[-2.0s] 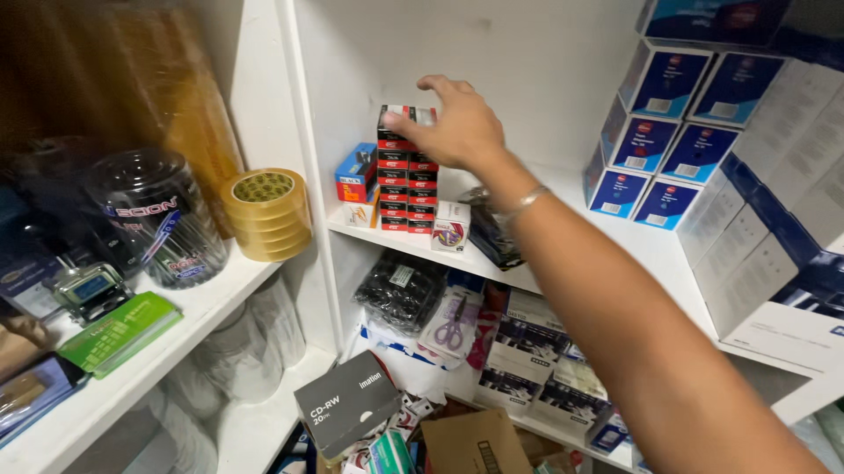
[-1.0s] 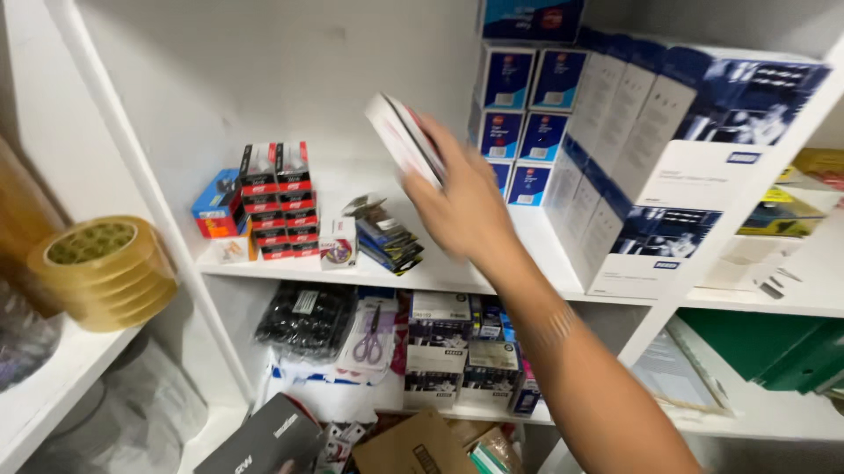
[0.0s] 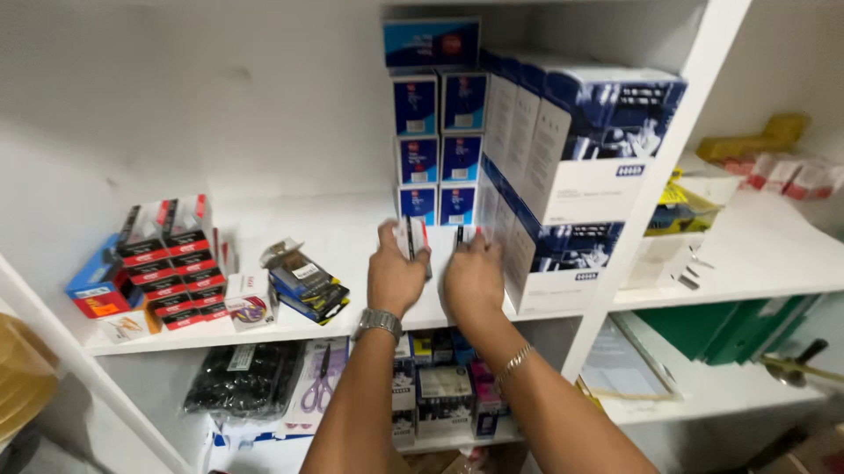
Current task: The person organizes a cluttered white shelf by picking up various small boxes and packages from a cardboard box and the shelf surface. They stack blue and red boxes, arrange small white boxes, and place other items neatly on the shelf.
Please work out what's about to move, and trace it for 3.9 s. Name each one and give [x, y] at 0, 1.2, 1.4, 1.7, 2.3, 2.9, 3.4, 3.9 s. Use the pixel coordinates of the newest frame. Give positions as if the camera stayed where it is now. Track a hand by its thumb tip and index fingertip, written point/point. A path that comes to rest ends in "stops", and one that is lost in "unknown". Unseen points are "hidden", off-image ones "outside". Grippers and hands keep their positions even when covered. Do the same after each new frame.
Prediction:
red and black staple box: [413, 238] [432, 236] [443, 237] [446, 235] [449, 248] stops
red and black staple box: [142, 232] [142, 232] [142, 232] [142, 232] [164, 212] [186, 191] [443, 221] [455, 229]
red and black staple box: [186, 226] [186, 226] [186, 226] [186, 226] [203, 210] [220, 194] [464, 222] [478, 230]
left hand: [427, 253]/[400, 227] [444, 257]/[431, 241] [444, 257]/[439, 239] [442, 252]/[441, 236] [250, 220]/[202, 188] [241, 216]/[164, 179] [471, 232]/[425, 219] [448, 258]/[430, 224]
right hand: [459, 270]/[459, 257] [448, 264]/[450, 260] [449, 270]/[451, 254] [445, 280]/[449, 277] [442, 282]/[441, 278] [440, 284]/[449, 292] [441, 289]/[460, 308] [447, 276]/[457, 269]

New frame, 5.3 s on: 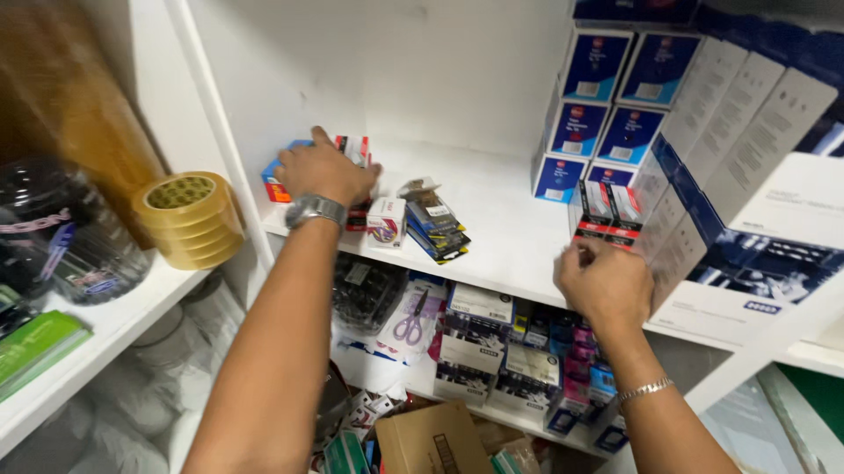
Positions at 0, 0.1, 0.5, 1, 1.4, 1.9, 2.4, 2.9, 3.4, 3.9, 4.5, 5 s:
red and black staple box: [340, 147] [340, 141] [336, 126] [594, 162] [618, 183] [621, 191] [635, 185] [643, 180] [622, 195] stops
red and black staple box: [360, 151] [360, 147] [363, 136] [612, 180] [632, 197] [633, 200] [644, 197] stops
left hand: [377, 162]/[318, 133] [374, 162]/[316, 130] [382, 158]/[326, 116] [615, 212]/[587, 157] [613, 217]/[583, 182] [584, 219]/[595, 185] [599, 223]/[604, 184] [597, 221]/[609, 186] [599, 213]/[595, 187] [602, 219]/[589, 174] [478, 240]/[458, 204] [369, 192]/[357, 153]
right hand: [576, 252]/[577, 247] [574, 251]/[575, 246] [570, 252]/[573, 248] [582, 243]/[606, 224] [592, 252]/[612, 204] [600, 238]/[617, 208] [592, 250]/[626, 208] [596, 255]/[623, 204] [584, 250]/[620, 196] [579, 261]/[608, 203] [476, 247]/[478, 207] [442, 245]/[453, 209]

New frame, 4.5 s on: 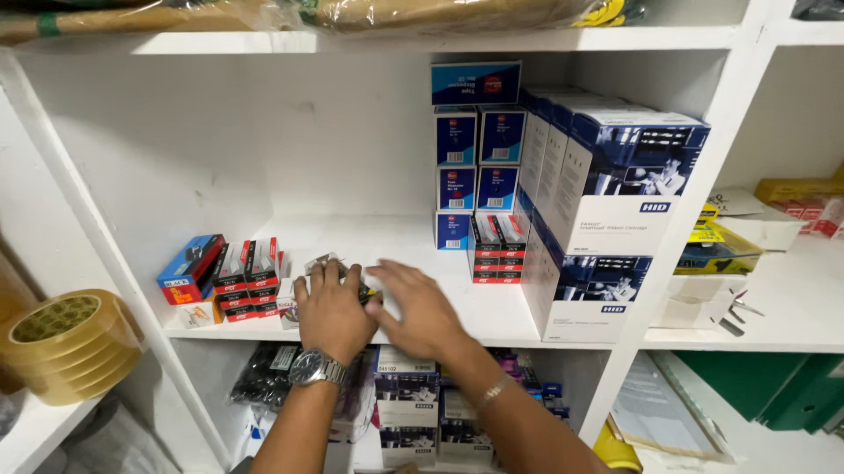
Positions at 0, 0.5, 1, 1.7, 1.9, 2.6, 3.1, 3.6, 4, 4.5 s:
red and black staple box: [233, 266] [229, 260] [224, 254] [364, 234] [422, 241] [478, 233] [486, 225] stops
red and black staple box: [264, 263] [264, 263] [253, 254] [390, 240] [446, 231] [507, 237] [511, 234] [516, 228] [515, 218] [512, 222]
bunch of black and yellow blister packs: [330, 274] [334, 294] [325, 292] [339, 290] stops
left hand: [378, 298]/[356, 268] [264, 275]/[247, 240] [268, 266]/[204, 253] [407, 262]/[370, 225] [446, 257]/[415, 230] [484, 263]/[476, 230] [479, 257]/[461, 215] [477, 261]/[474, 237] [487, 257]/[479, 227] [461, 242]/[454, 212]
right hand: [373, 306]/[370, 269] [343, 311]/[350, 275] [328, 317]/[347, 270] [390, 285]/[391, 231] [428, 262]/[427, 241] [490, 265]/[503, 248] [501, 268]/[517, 231] [489, 277]/[500, 244] [477, 287]/[492, 237] [471, 293]/[484, 244]

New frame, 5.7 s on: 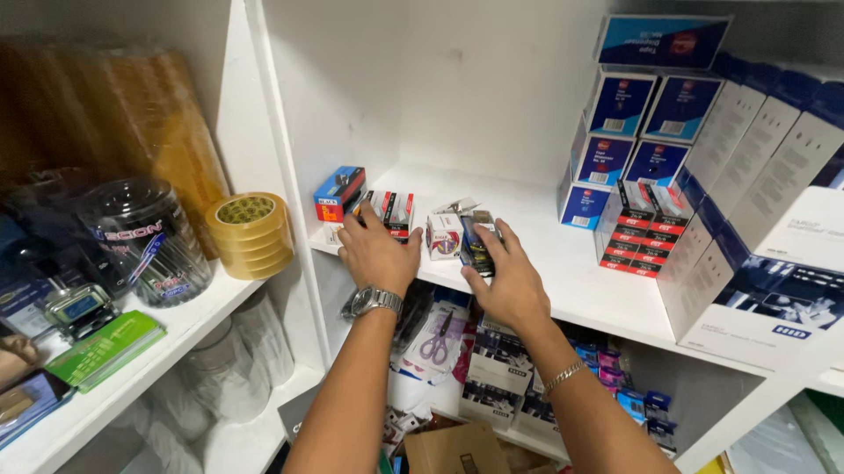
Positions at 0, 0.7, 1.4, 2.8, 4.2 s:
red and black staple box: [377, 208] [392, 208] [555, 174] [653, 189] [640, 188]
red and black staple box: [400, 213] [410, 210] [593, 184] [702, 193] [683, 200]
left hand: [416, 233]/[363, 204] [422, 225]/[356, 191] [585, 221]/[546, 157] [639, 210]/[640, 176] [623, 227]/[610, 192]
right hand: [465, 273]/[475, 228] [476, 268]/[483, 224] [575, 267]/[587, 240] [620, 269]/[673, 217] [603, 261]/[656, 228]

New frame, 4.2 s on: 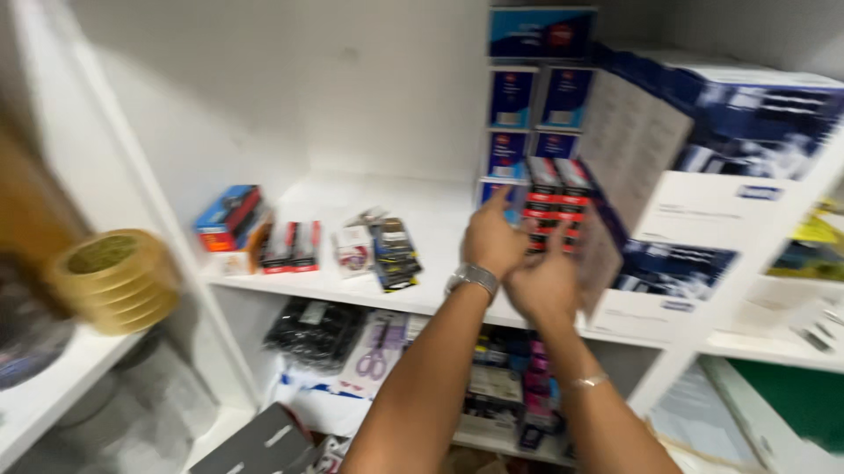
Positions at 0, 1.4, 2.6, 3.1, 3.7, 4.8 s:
red and black staple box: [278, 248] [278, 247] [552, 162] [548, 172] [546, 165] [540, 168]
red and black staple box: [306, 246] [302, 250] [576, 167] [582, 175] [582, 173] [573, 170]
left hand: [529, 224]/[513, 189] [316, 268]/[252, 238] [594, 186]/[535, 138] [557, 190]/[534, 158] [575, 197]/[526, 144] [560, 196]/[517, 147]
right hand: [511, 262]/[559, 221] [511, 266]/[518, 247] [523, 265]/[525, 268] [519, 257]/[517, 253] stops

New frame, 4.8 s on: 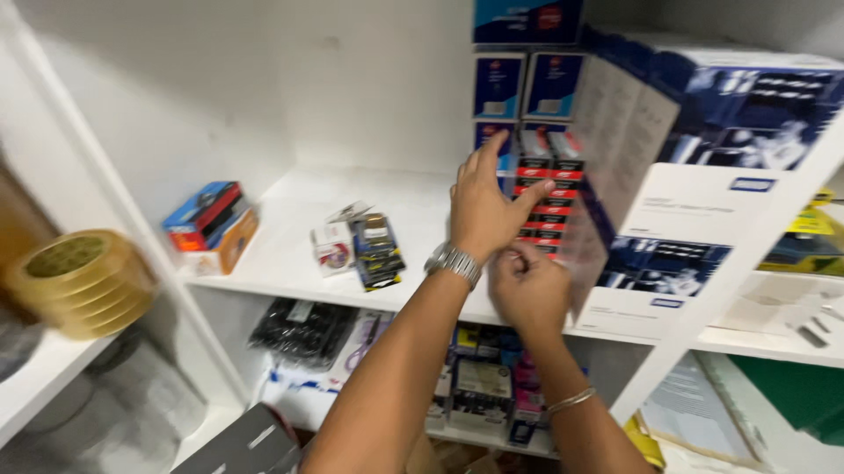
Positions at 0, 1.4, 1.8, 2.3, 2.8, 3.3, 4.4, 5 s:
blue, black and red stapler box: [204, 216] [367, 250] [421, 292] [477, 268] [515, 251] [487, 257] [528, 264] [528, 264]
orange and white stapler box: [222, 249] [222, 249] [222, 249] [222, 249] [222, 249] [222, 249] [181, 246] [483, 283]
left hand: [544, 188]/[500, 136] [350, 279]/[328, 255] [417, 322]/[391, 269] [328, 422]/[308, 368] outside/[243, 468] outside/[235, 464] [163, 290]/[146, 291] [439, 263]/[439, 280]
right hand: [504, 258]/[501, 250] [454, 291]/[498, 234] [443, 322]/[437, 271] unknown

